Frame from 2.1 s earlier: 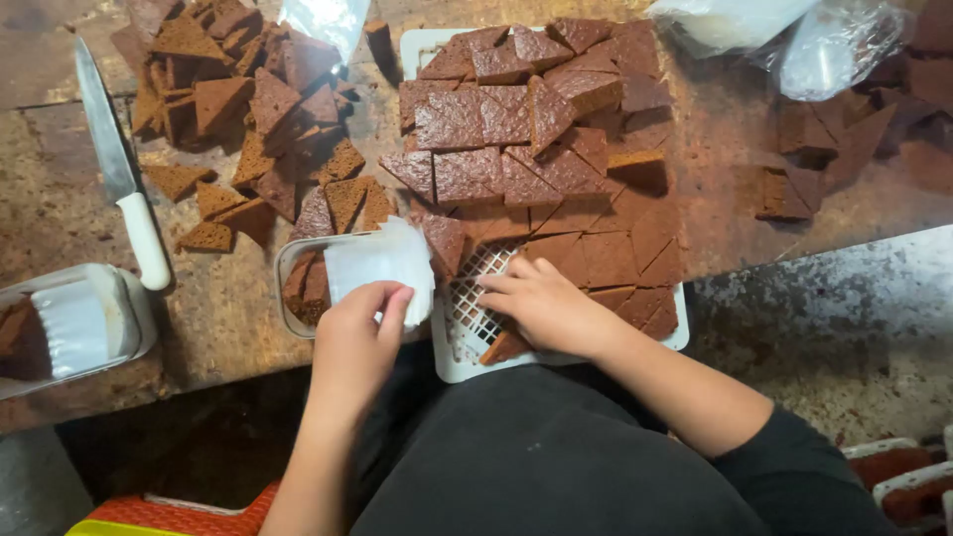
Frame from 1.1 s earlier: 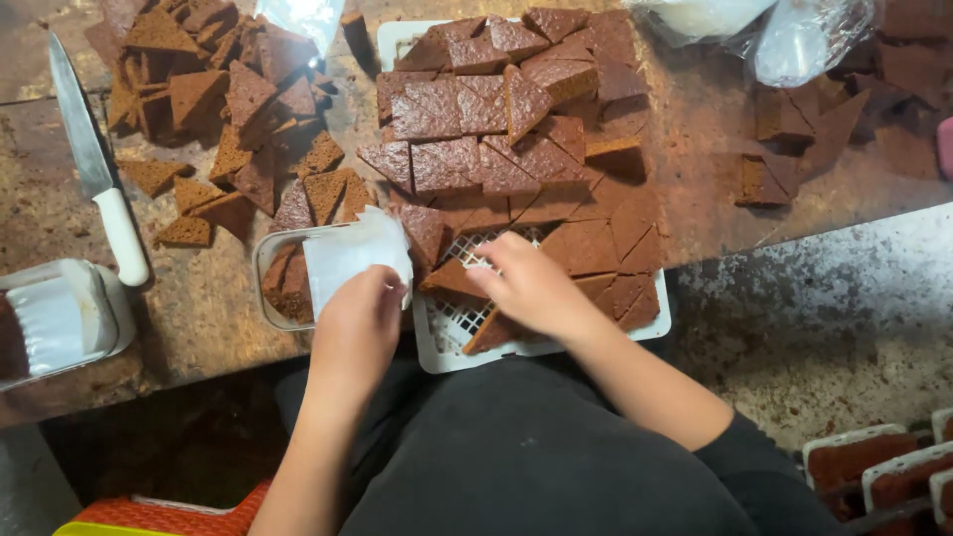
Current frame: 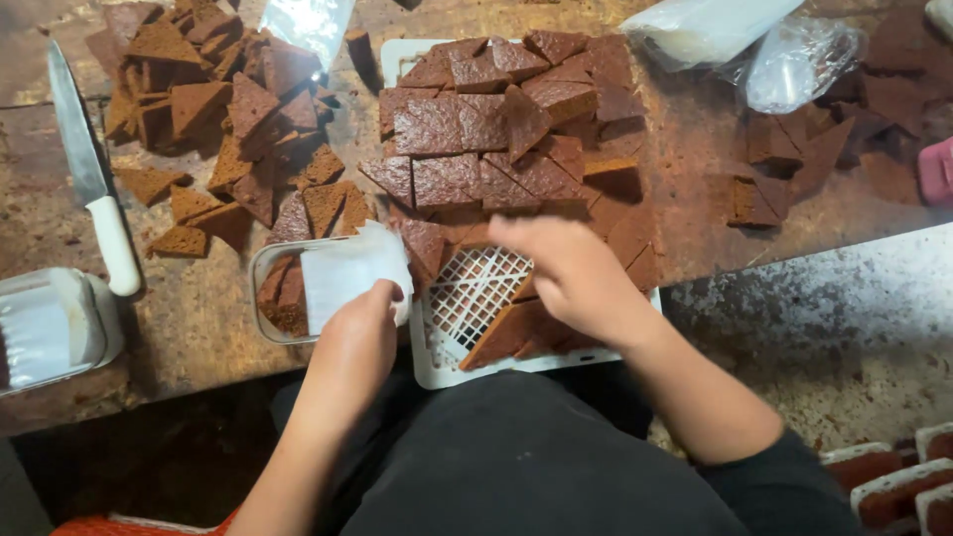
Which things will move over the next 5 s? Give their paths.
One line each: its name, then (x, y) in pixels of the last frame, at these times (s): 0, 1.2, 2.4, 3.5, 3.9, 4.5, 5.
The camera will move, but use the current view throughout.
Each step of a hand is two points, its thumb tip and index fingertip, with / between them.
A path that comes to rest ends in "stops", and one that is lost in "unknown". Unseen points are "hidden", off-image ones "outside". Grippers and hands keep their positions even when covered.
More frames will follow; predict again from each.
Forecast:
triangular brown cake piece: (631, 235) (631, 235) (631, 235) (635, 234) (557, 219) (539, 172) (539, 172)
triangular brown cake piece: hidden hidden hidden (619, 263) (563, 267) (513, 261) (499, 204)
small clear plastic bag: hidden hidden hidden hidden hidden (432, 287) (511, 231)
left hand: (389, 314)/(396, 299) (402, 312)/(391, 308) (375, 300)/(382, 299) (403, 304)/(391, 307) (394, 306)/(393, 307) (430, 314)/(439, 262) (409, 294)/(421, 278)
right hand: (545, 260)/(488, 230) (558, 317)/(560, 277) (606, 283)/(584, 276) (627, 247)/(661, 234) (564, 243)/(570, 195) (549, 265)/(531, 245) (558, 253)/(509, 215)

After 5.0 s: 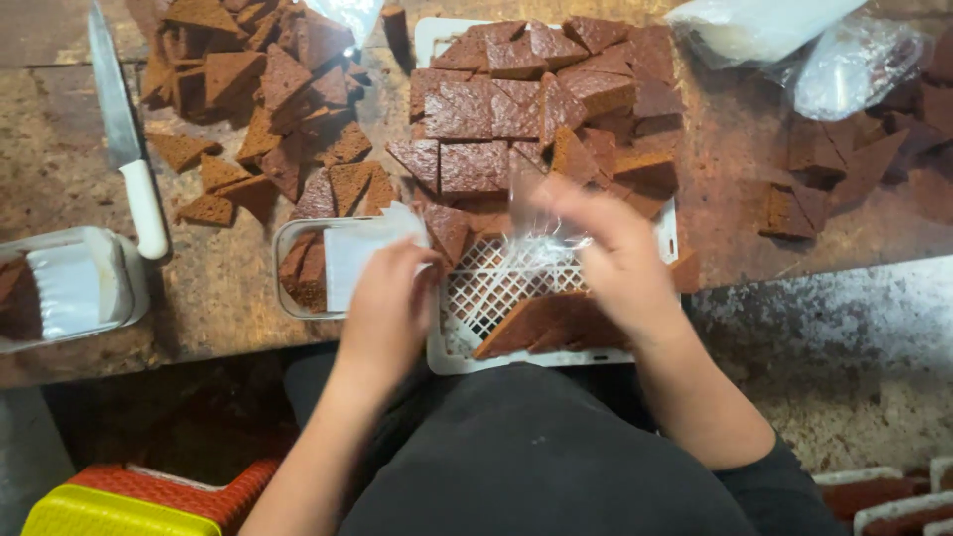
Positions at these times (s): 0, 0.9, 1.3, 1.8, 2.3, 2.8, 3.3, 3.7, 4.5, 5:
triangular brown cake piece: (509, 329) (498, 343) (493, 349) (517, 223) (532, 321) (531, 331) (540, 324) (555, 291) (545, 268) (561, 155)
triangular brown cake piece: (546, 320) hidden hidden hidden hidden hidden hidden (478, 341) (510, 297) (510, 297)
small clear plastic bag: hidden hidden hidden (405, 263) (465, 247) (476, 274) (481, 275) (484, 267) (492, 281) (554, 178)
left hand: (428, 275)/(441, 260) (499, 334)/(534, 308) (417, 297)/(418, 277) (420, 272)/(419, 276) (491, 299)/(501, 271) (495, 323)/(491, 302) (499, 319)/(491, 313) (494, 299)/(493, 290) (486, 283)/(506, 244) (416, 290)/(410, 257)
right hand: (585, 246)/(539, 203) (533, 270)/(511, 232) (502, 340)/(488, 336) (526, 223)/(516, 212) (507, 329)/(506, 282) (498, 342)/(500, 300) (502, 327)/(492, 306) (523, 297)/(519, 273) (572, 284)/(573, 262) (600, 246)/(591, 188)

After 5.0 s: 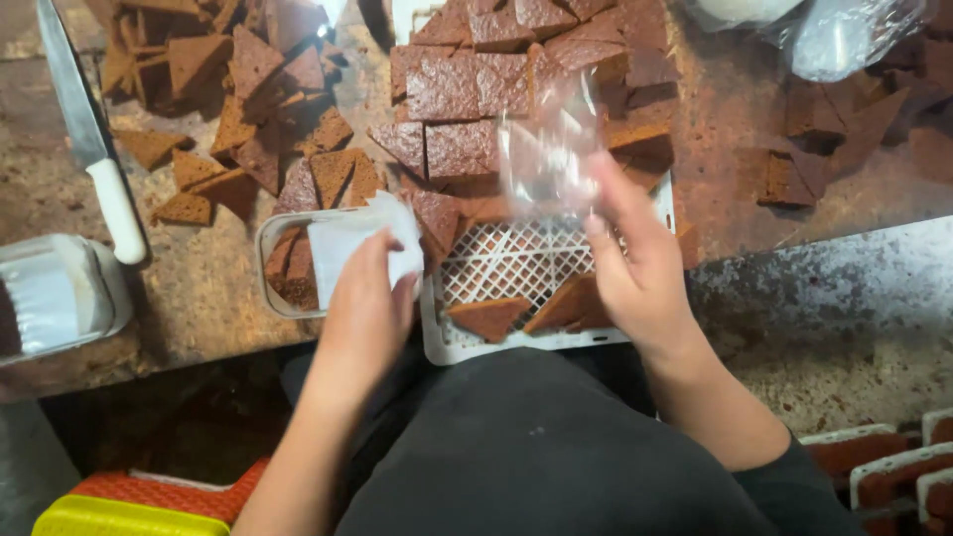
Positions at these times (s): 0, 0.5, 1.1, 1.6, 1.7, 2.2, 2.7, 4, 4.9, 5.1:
triangular brown cake piece: (488, 317) (476, 263) (485, 217) hidden hidden hidden hidden hidden hidden hidden
triangular brown cake piece: hidden hidden hidden hidden hidden hidden hidden (654, 293) (523, 242) (548, 221)
small clear plastic bag: hidden (419, 266) (494, 232) hidden hidden hidden hidden hidden hidden hidden
small clear plastic bag: hidden hidden hidden hidden (392, 271) (461, 222) hidden hidden hidden hidden
left hand: (408, 278)/(400, 244) (411, 275)/(426, 239) (515, 332)/(539, 306) (403, 274)/(404, 270) (385, 284)/(396, 272) (479, 318)/(518, 287) (398, 275)/(401, 273) unknown
right hand: (599, 224)/(588, 162) (498, 284)/(486, 249) (517, 261)/(510, 231) (428, 249)/(444, 209) (452, 253)/(451, 216) (498, 246)/(510, 215) (442, 280)/(450, 247) (687, 242)/(744, 189) (525, 270)/(541, 238) (543, 246)/(565, 224)

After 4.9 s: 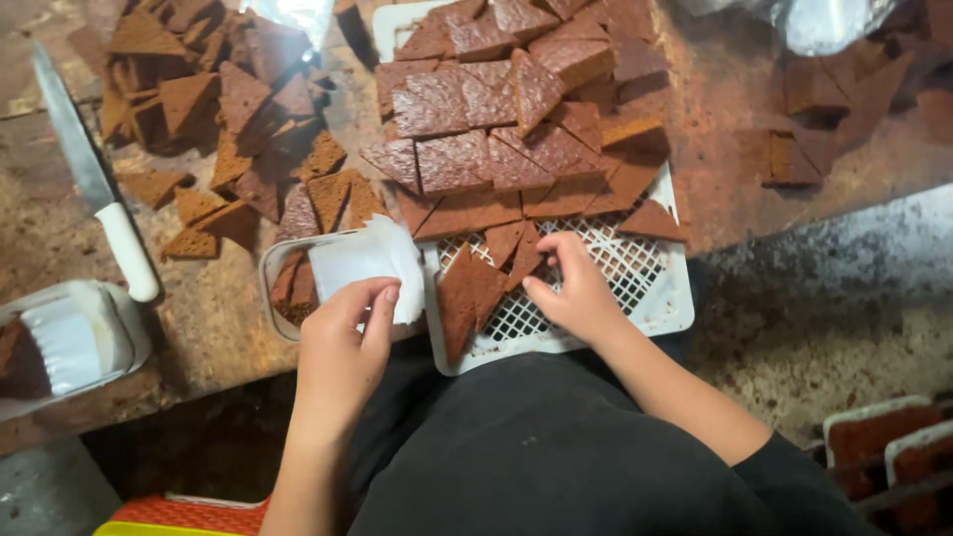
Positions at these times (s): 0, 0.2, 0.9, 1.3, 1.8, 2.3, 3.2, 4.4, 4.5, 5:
triangular brown cake piece: (652, 222) (652, 222) (652, 222) (652, 222) (652, 222) (652, 222) (652, 222) (559, 271) (548, 273) (468, 309)
triangular brown cake piece: (524, 256) (546, 234) (467, 276) hidden hidden hidden hidden hidden hidden hidden
triangular brown cake piece: (503, 241) (503, 241) (503, 241) (502, 233) (470, 283) (494, 12) hidden hidden hidden hidden
triangular brown cake piece: (485, 289) (485, 289) (485, 289) (485, 289) (485, 289) (485, 289) (497, 263) hidden hidden hidden
small clear plastic bag: hidden (395, 298) (476, 265) hidden hidden hidden hidden hidden hidden hidden
small clear plastic bag: hidden hidden hidden (400, 270) (449, 282) outside hidden hidden hidden hidden
left hand: (393, 289)/(397, 287) (413, 309)/(413, 298) (499, 336)/(539, 293) (408, 305)/(408, 296) (447, 305)/(461, 253) (408, 309)/(407, 288) (463, 322)/(486, 255) (406, 293)/(403, 287) (394, 294)/(408, 275) (452, 313)/(456, 253)
right hand: (528, 283)/(542, 250) (544, 259)/(564, 235) (531, 299)/(520, 280) (534, 258)/(496, 244) (502, 300)/(480, 275) (539, 239)/(548, 194) (517, 276)/(505, 271) (564, 301)/(556, 241) (554, 293)/(544, 238) (479, 309)/(457, 292)

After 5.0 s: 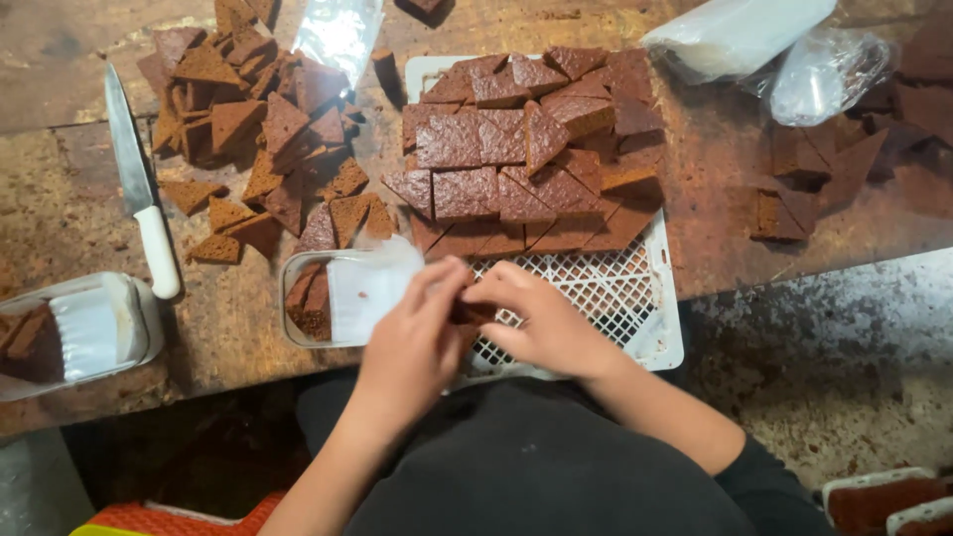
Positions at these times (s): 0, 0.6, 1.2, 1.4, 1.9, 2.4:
triangular brown cake piece: (456, 328) (456, 341) (544, 324) (542, 340) (536, 353) (531, 365)
triangular brown cake piece: hidden hidden hidden (570, 317) (496, 291) hidden
small clear plastic bag: hidden hidden hidden (409, 296) (496, 300) hidden
left hand: (455, 325)/(464, 269) (415, 319)/(412, 315) (417, 316)/(417, 315) (422, 319)/(427, 303) (498, 372)/(540, 332) (413, 313)/(410, 309)
right hand: (480, 324)/(462, 305) (484, 310)/(441, 303) (572, 336)/(558, 317) (579, 329)/(554, 307) (515, 324)/(512, 288) (547, 360)/(512, 345)

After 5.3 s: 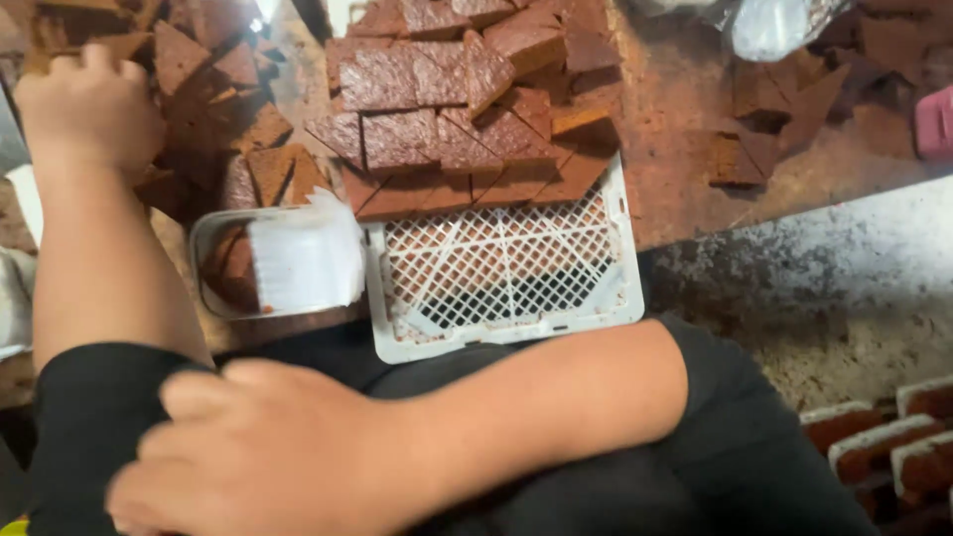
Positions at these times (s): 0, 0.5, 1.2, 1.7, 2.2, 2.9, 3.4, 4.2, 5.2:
triangular brown cake piece: (581, 119) (581, 119) (581, 119) (581, 119) (551, 173) (421, 225) (420, 224) hidden hidden
small clear plastic bag: hidden hidden hidden hidden hidden (332, 254) (336, 258) hidden outside
left hand: (134, 93)/(126, 79) (495, 180)/(481, 210) (730, 467)/(742, 415) (572, 522)/(598, 499) (363, 315)/(341, 326) (339, 257)/(335, 249) (326, 262)/(342, 245) (349, 283)/(335, 285) (344, 290)/(344, 277)

